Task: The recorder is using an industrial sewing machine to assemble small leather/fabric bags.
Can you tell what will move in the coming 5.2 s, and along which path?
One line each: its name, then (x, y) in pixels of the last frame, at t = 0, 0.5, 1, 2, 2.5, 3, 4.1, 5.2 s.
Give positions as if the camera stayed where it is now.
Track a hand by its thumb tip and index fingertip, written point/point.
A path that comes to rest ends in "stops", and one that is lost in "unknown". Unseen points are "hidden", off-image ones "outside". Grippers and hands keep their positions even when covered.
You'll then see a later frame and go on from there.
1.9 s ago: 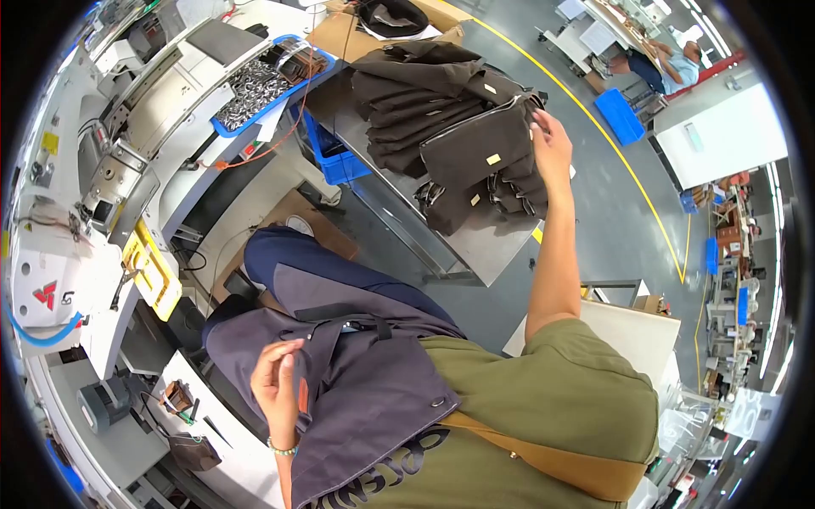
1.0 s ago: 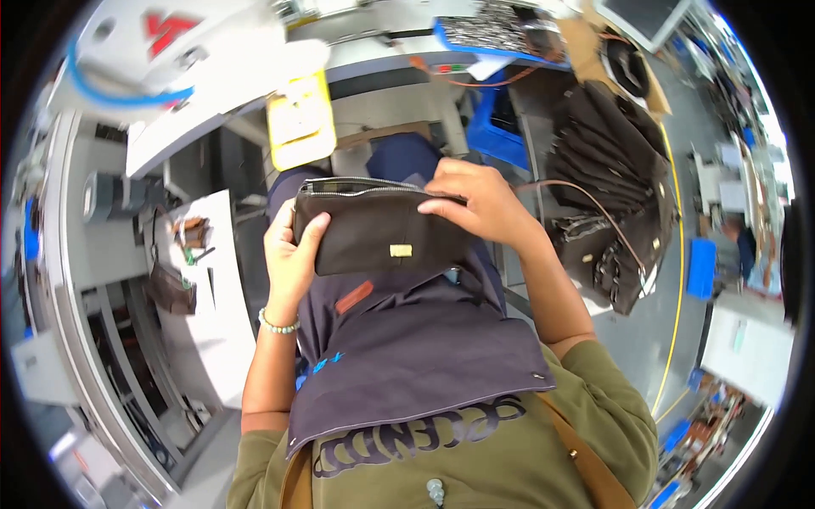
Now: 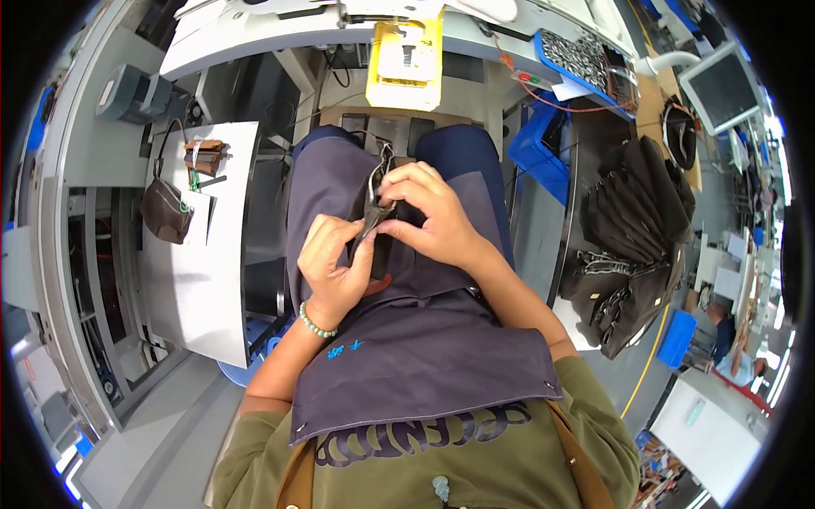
dark brown zippered pouch: (378, 216) (432, 214) (381, 250) (443, 269) (392, 242) (364, 216) (399, 215) (396, 227)
left hand: (370, 233)/(363, 227) (345, 163)/(365, 158) (394, 201)/(357, 193) (408, 275)/(426, 276) (353, 210)/(331, 222) (317, 205)/(321, 228) (392, 183)/(383, 201) (453, 208)/(435, 236)
right hand: (385, 228)/(391, 203) (416, 176)/(422, 171) (420, 205)/(409, 224) (445, 214)/(454, 206) (498, 157)/(487, 146) (623, 88)/(623, 85) (595, 60)/(596, 51) (572, 57)/(571, 55)

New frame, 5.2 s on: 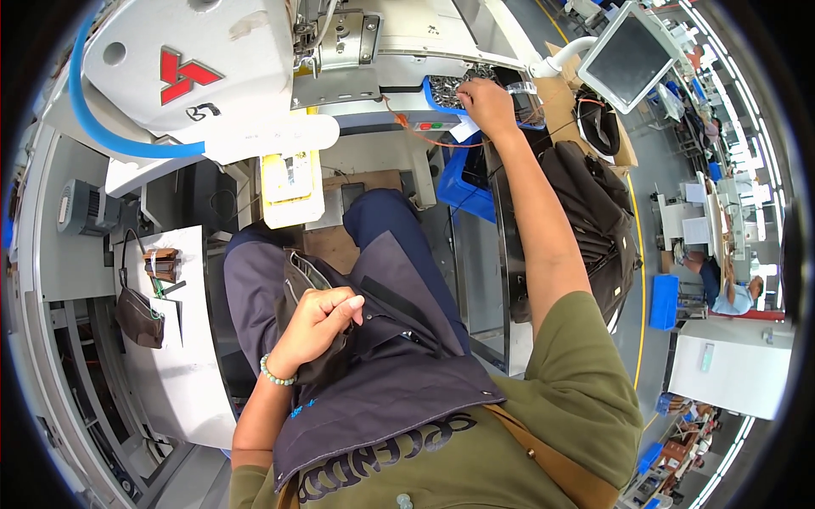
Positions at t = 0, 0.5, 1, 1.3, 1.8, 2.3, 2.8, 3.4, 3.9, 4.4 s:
dark brown zippered pouch: (318, 324) (323, 336) (312, 347) (310, 345) (313, 339) (315, 335) (317, 337) (307, 346) (299, 360) (315, 363)
short dark leather strip: hidden (419, 204) (331, 247) (322, 260) (318, 264) (329, 259) (336, 241) (372, 88) (283, 158) (286, 155)
small silver metal ring: hidden (378, 190) (312, 264) (296, 261) (295, 264) (337, 256) (327, 243) hidden hidden hidden
left hand: (360, 297)/(355, 322) (337, 266)/(345, 255) (304, 267)/(308, 265) (289, 264)/(303, 269) (292, 262)/(303, 275) (298, 255)/(308, 269) (307, 258)/(315, 274) (326, 300)/(316, 306) (327, 332)/(291, 335) (336, 301)/(305, 312)
right hand: (463, 95)/(462, 93) (391, 193)/(387, 192) (360, 230)/(334, 221) (355, 254)/(333, 246) (352, 254)/(343, 259) (342, 256)/(336, 252) (319, 253)/(308, 239) (362, 98)/(363, 90) (298, 86)/(288, 72) (301, 97)/(286, 87)

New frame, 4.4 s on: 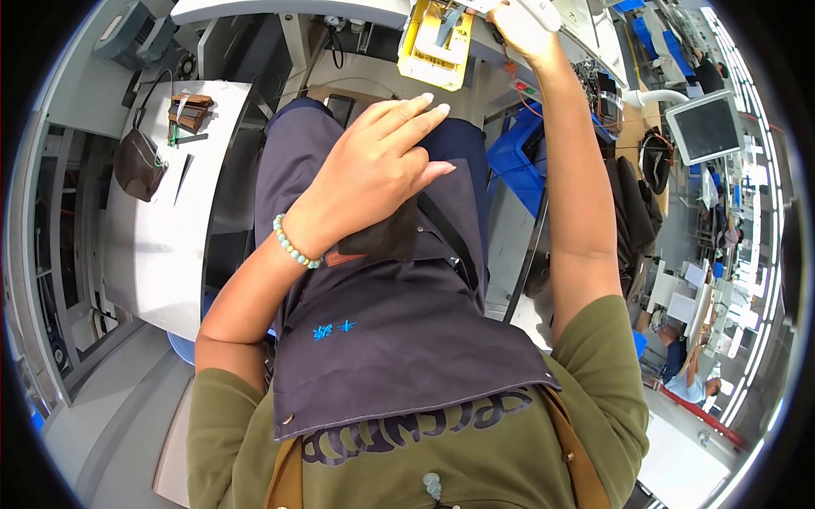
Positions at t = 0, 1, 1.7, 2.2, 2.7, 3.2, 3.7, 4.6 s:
dark brown zippered pouch: (382, 233) (394, 210) (418, 169) (417, 165) (417, 166) (409, 198) (488, 225) (411, 179)
left hand: (440, 173)/(403, 169) (456, 148)/(428, 129) (443, 116)/(421, 105) (438, 115)/(416, 110) (434, 117)/(417, 110) (439, 173)/(404, 165) (450, 236)/(478, 229) (390, 134)/(384, 138)
right hand: outside (465, 9)/outside (465, 15)/(462, 1) (467, 78)/(452, 51) (450, 71)/(441, 53) (432, 136)/(409, 118) (468, 142)/(484, 155) (461, 135)/(452, 140)

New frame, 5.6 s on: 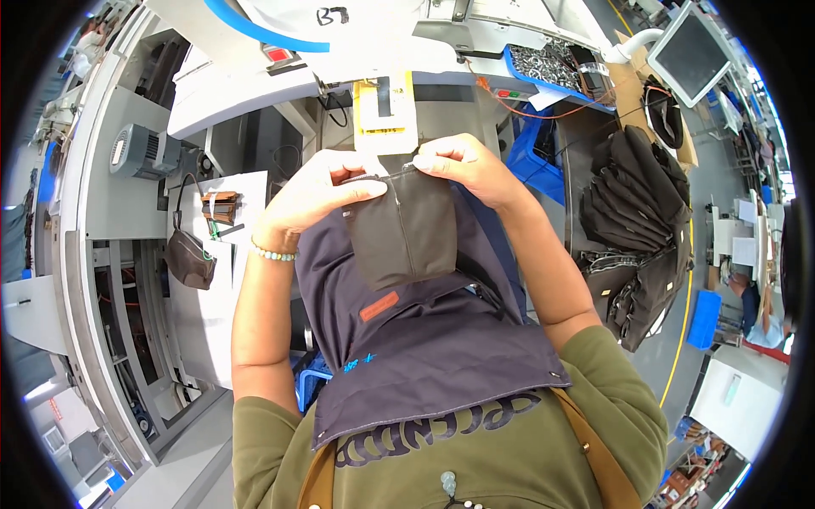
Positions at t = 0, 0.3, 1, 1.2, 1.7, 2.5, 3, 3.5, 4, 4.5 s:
dark brown zippered pouch: (401, 227) (406, 219) (385, 178) (384, 156) stops
left hand: (381, 192)/(387, 188) (373, 185)/(380, 181) (355, 128)/(353, 137) (351, 107)/(352, 112) (331, 111)/(329, 95) (335, 119)/(328, 102) (337, 121)/(334, 104) (344, 112)/(337, 94) (345, 110)/(341, 98) (341, 118)/(338, 102)
right hand: (418, 164)/(422, 178) (422, 163)/(429, 175) (420, 128)/(422, 141) (420, 104)/(409, 112) (413, 95)/(416, 110) (415, 97)/(407, 105) (422, 93)/(412, 100) (424, 95)/(415, 97) (425, 93)/(419, 100) (418, 95)/(412, 100)

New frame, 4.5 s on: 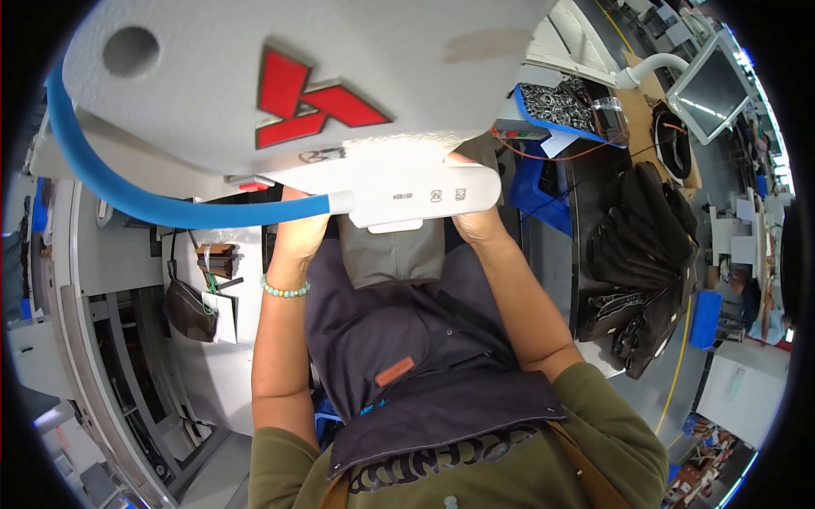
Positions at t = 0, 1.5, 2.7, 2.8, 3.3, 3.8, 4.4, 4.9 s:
dark brown zippered pouch: (392, 248) (398, 230) (427, 201) (430, 207) (439, 211) (408, 253) (383, 320) (396, 249)
left hand: (339, 194)/(334, 172) (331, 190)/(349, 175) (364, 217)/(288, 188) (360, 206)/(274, 181) (359, 222)/(310, 192) (89, 335)/(79, 299) (327, 326)/(323, 286) (400, 303)/(392, 274)
right hand: (430, 172)/(422, 178) (446, 173)/(428, 161) (503, 230)/(408, 223) (498, 246)/(407, 212) (493, 266)/(414, 251) (486, 229)/(470, 217) (456, 300)/(433, 260) (455, 228)/(451, 233)

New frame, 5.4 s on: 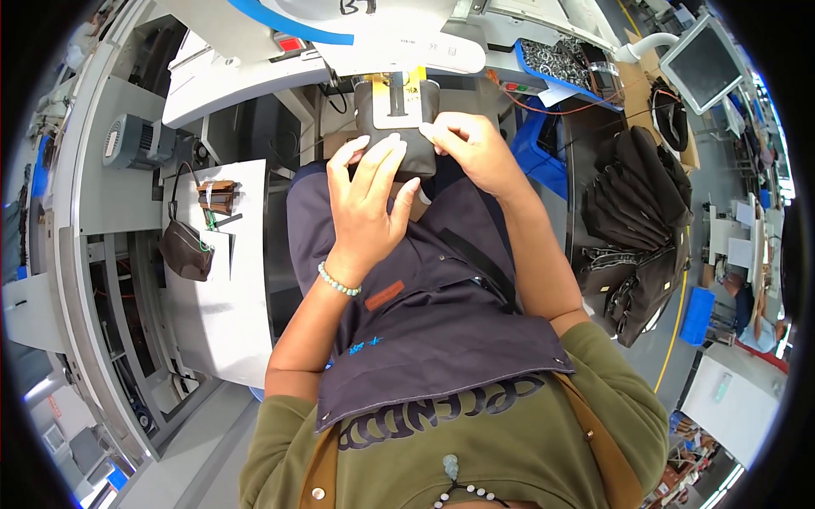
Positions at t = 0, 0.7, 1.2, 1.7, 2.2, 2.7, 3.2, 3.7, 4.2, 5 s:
dark brown zippered pouch: (399, 134) (406, 144) (413, 130) (411, 151) (415, 142) (416, 137) (416, 138) (415, 143) (428, 138) (420, 122)
left hand: (411, 180)/(407, 150) (396, 151)/(388, 125) (412, 146)/(404, 108) (399, 158)/(398, 120) (411, 157)/(397, 116) (426, 152)/(404, 101) (420, 157)/(410, 113) (416, 154)/(406, 112) (427, 152)/(417, 106) (425, 146)/(418, 119)
right hand: (428, 129)/(441, 147) (416, 87)/(411, 71) (432, 80)/(421, 66) (396, 75)/(400, 90) (399, 80)/(400, 81) (400, 81)/(400, 80) (399, 88)/(400, 79) (400, 85)/(399, 80) (387, 67)/(391, 81) (414, 67)/(407, 47)

